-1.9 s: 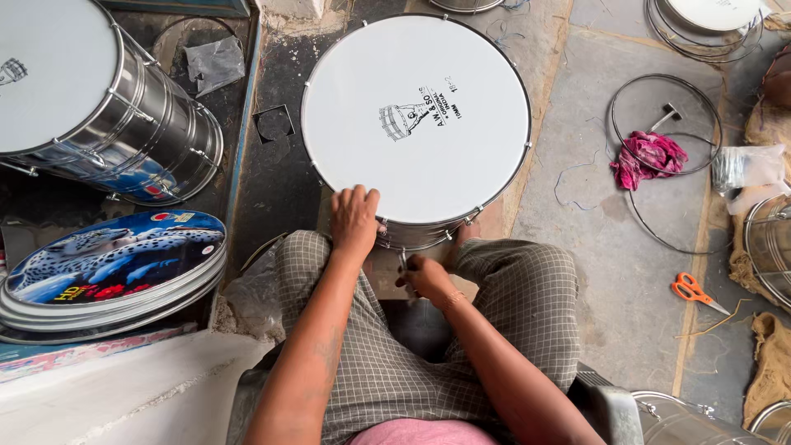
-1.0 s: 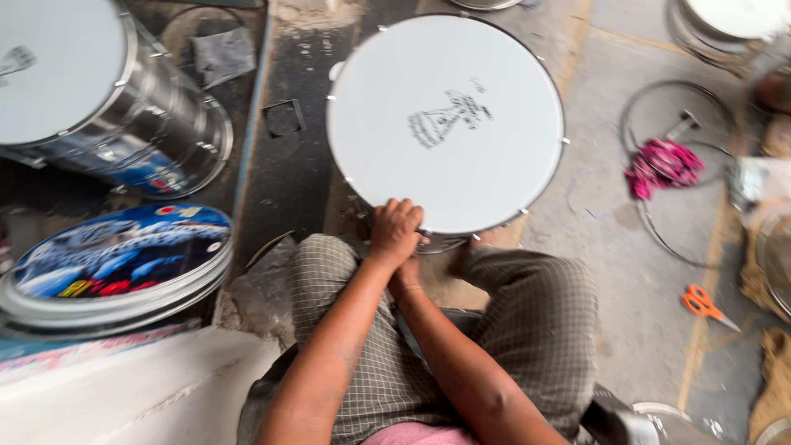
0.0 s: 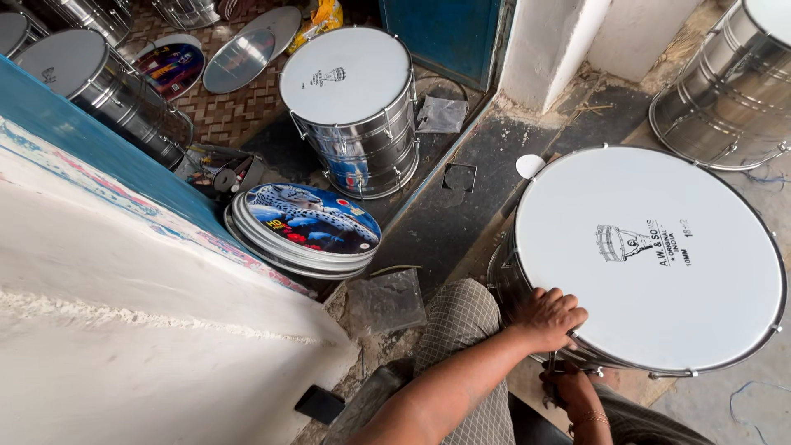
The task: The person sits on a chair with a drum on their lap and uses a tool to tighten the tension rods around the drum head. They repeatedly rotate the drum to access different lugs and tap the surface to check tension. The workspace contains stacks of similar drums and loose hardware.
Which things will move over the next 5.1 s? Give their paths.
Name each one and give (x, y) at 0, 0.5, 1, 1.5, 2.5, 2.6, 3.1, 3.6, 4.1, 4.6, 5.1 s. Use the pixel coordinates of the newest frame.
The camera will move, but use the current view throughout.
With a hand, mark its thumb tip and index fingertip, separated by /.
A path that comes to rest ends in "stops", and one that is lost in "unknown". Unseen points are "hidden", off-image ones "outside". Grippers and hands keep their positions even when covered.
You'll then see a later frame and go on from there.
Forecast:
steel drum with white printed head: (644, 262) (640, 258) (622, 245) (627, 244) (635, 251) (620, 242) (628, 246) (640, 257) (623, 249) (642, 262) (652, 268)
left hand: (573, 352)/(574, 321) (569, 352)/(573, 317) (560, 339)/(560, 313) (563, 343)/(562, 315) (568, 345)/(567, 313) (557, 337)/(559, 309) (559, 344)/(558, 312) (569, 344)/(570, 320) (567, 348)/(565, 319) (569, 356)/(569, 322) (612, 348)/(637, 332)
right hand: (543, 367)/(542, 363) (529, 370)/(528, 364) (506, 337)/(503, 331) (512, 322)/(506, 318) (517, 360)/(514, 359) (504, 352)/(503, 347) (516, 324)/(509, 319) (552, 360)/(548, 366) (512, 365)/(513, 358) (510, 330)/(512, 324) (551, 357)/(546, 354)

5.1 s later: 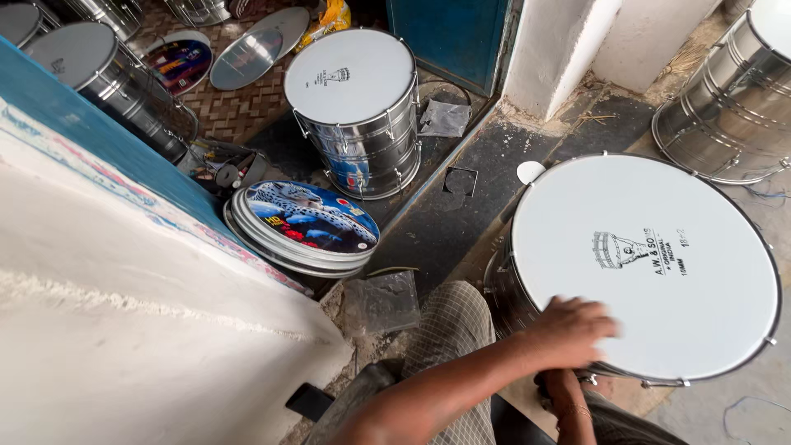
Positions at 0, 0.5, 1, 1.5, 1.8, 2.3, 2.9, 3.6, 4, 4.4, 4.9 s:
steel drum with white printed head: (639, 269) (654, 268) (654, 268) (628, 253) (617, 243) stops
small metal wrench: hidden (539, 371) (535, 379) (508, 362) (507, 361) (506, 358) (504, 354) (534, 357) (519, 365) (523, 366) (527, 366)
left hand: (599, 347)/(623, 331) (649, 327)/(672, 279) (609, 329)/(618, 291) (553, 346)/(554, 321) (549, 339)/(546, 314) (550, 340)/(544, 315) stops
right hand: (541, 359)/(536, 355) (535, 357)/(529, 356) (530, 361)/(527, 360) (501, 365)/(502, 359) (495, 335)/(496, 326) (517, 332)/(507, 318) (494, 356)/(494, 355) (528, 347)/(523, 359) (508, 371)/(511, 373) (491, 326)/(494, 321) (526, 370)/(523, 376)

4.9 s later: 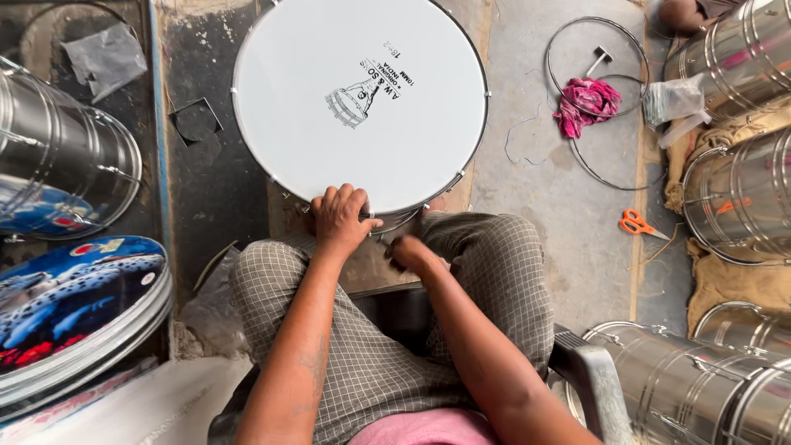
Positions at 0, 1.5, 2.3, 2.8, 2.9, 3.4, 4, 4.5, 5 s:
small metal wrench: (386, 247) (367, 256) (360, 246) (377, 250) (373, 247) (370, 249) (366, 246) (362, 254) (361, 252)
left hand: (381, 223)/(362, 208) (383, 227)/(364, 210) (380, 232)/(364, 218) (373, 234)/(354, 218) (372, 235)/(353, 220) stops
right hand: (386, 251)/(388, 256) (361, 258)/(357, 254) (355, 246)/(354, 248) (379, 263)/(382, 265) (376, 264)/(378, 273) (377, 268)/(379, 274) (374, 264)/(374, 263) (370, 270)/(373, 272) (370, 269)/(369, 267)

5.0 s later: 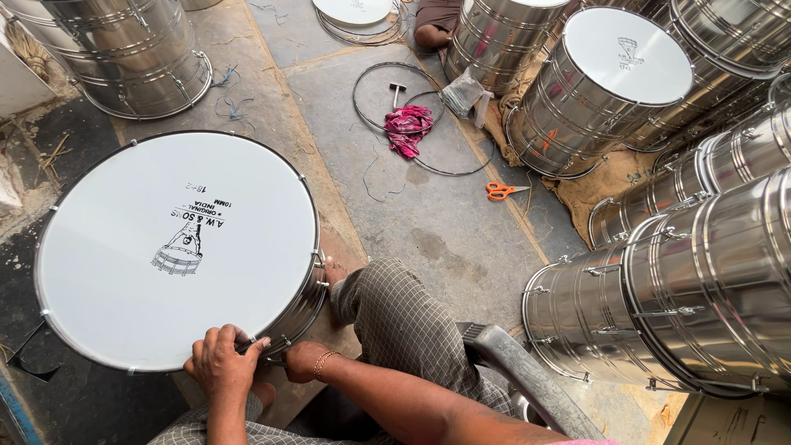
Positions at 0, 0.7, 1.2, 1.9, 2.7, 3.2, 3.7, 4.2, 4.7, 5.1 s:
small metal wrench: (276, 360) (275, 365) (274, 370) (273, 371) (272, 371) (272, 370) (274, 369) (286, 374) (280, 347) (285, 348)
right hand: (293, 370)/(293, 367) (286, 374)/(287, 366) (288, 376)/(285, 371) (289, 380)/(287, 375) (286, 379)/(284, 375) (287, 378)/(287, 375) (286, 376)/(287, 373) (288, 389)/(284, 388) (263, 366)/(261, 367) (248, 368)/(246, 364)

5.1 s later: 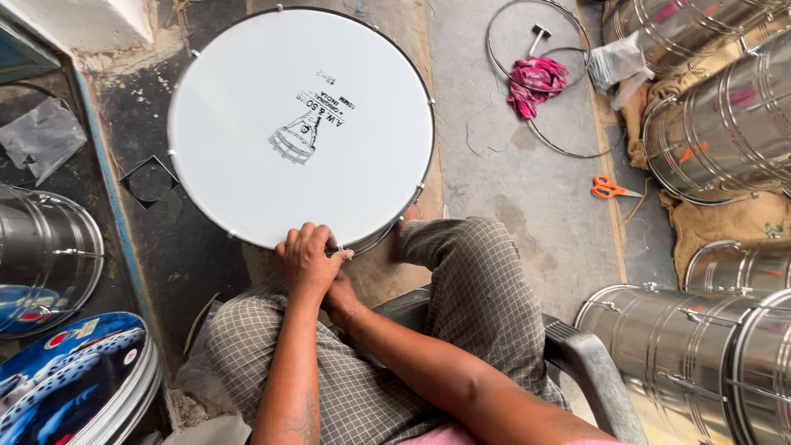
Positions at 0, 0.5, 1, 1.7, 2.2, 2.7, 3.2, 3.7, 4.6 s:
steel drum with white printed head: (302, 133) (299, 151) (303, 148) (303, 148) (304, 139) (307, 141) (305, 140) (305, 138) (293, 151)
small metal wrench: (347, 268) (350, 270) (356, 286) (342, 291) (350, 277) (358, 263) (360, 261) (361, 260) (349, 265)
left hand: (352, 255)/(329, 245) (347, 263)/(326, 255) (349, 256)/(327, 244) (349, 259)/(326, 252) (353, 255)/(331, 247) (354, 254)/(331, 244) (352, 254)/(330, 246) (354, 252)/(332, 243) (346, 269)/(325, 260)
right hand: (313, 273)/(312, 268) (352, 272)/(353, 278) (351, 302)/(352, 298) (336, 302)/(334, 298) (321, 267)/(320, 264) (361, 273)/(369, 284) (315, 263)/(312, 259) (360, 268)/(367, 279) (355, 273)/(362, 277)

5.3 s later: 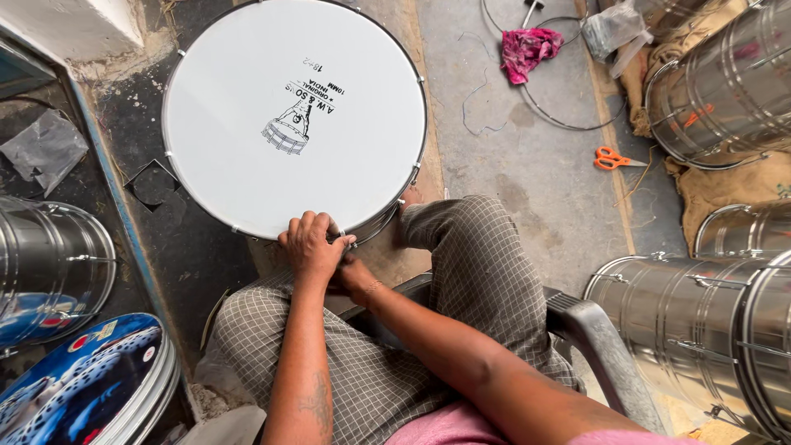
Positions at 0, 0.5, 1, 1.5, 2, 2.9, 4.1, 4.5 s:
steel drum with white printed head: (294, 125) (299, 126) (297, 129) (304, 128) (310, 143) (303, 126) (298, 132) (296, 135)
small metal wrench: (346, 255) (363, 247) (344, 268) (368, 246) (422, 227) (428, 157) (349, 260) (365, 260)
left hand: (354, 240)/(331, 233) (354, 241)/(332, 235) (354, 239)/(332, 233) (358, 239)/(336, 231) (244, 203)/(219, 207) (339, 226)/(307, 215) (356, 239)/(332, 233) (357, 241)/(335, 234)
right hand: (326, 268)/(324, 263) (361, 248)/(370, 254) (340, 272)/(335, 272) (363, 251)/(368, 259) (411, 221)/(412, 227) (423, 156)/(418, 155) (344, 261)/(343, 267) (360, 276)/(363, 272)

